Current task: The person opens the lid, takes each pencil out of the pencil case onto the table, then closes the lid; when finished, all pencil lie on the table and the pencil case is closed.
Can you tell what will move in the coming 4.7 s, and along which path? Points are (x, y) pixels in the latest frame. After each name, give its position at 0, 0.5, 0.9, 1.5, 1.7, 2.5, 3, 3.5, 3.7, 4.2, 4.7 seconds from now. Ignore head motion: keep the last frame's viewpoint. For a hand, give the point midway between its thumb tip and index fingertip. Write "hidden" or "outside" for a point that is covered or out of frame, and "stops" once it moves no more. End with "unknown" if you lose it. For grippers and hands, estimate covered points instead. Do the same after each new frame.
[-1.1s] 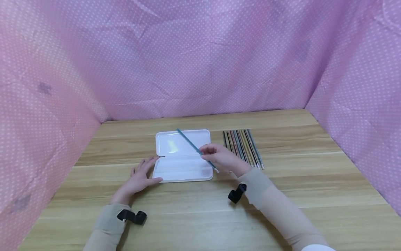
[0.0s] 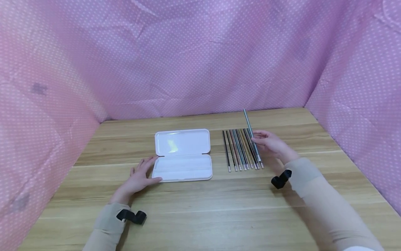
teal pencil: (253, 136) (262, 142) (263, 147) (260, 148) stops
right hand: (251, 137) (261, 142) (262, 147) (260, 150) (260, 149) (258, 148) (241, 136) (198, 134) (189, 137) (186, 140) (186, 147)

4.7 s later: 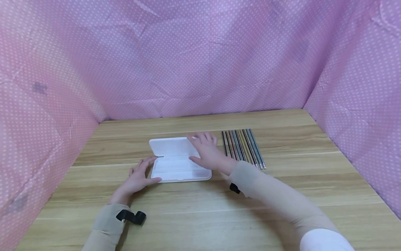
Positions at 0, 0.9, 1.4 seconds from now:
white pencil case with hinged lid: (180, 158) (181, 168) (181, 169)
left hand: (156, 169) (153, 168) (164, 178)
right hand: (185, 147) (184, 175) (185, 177)

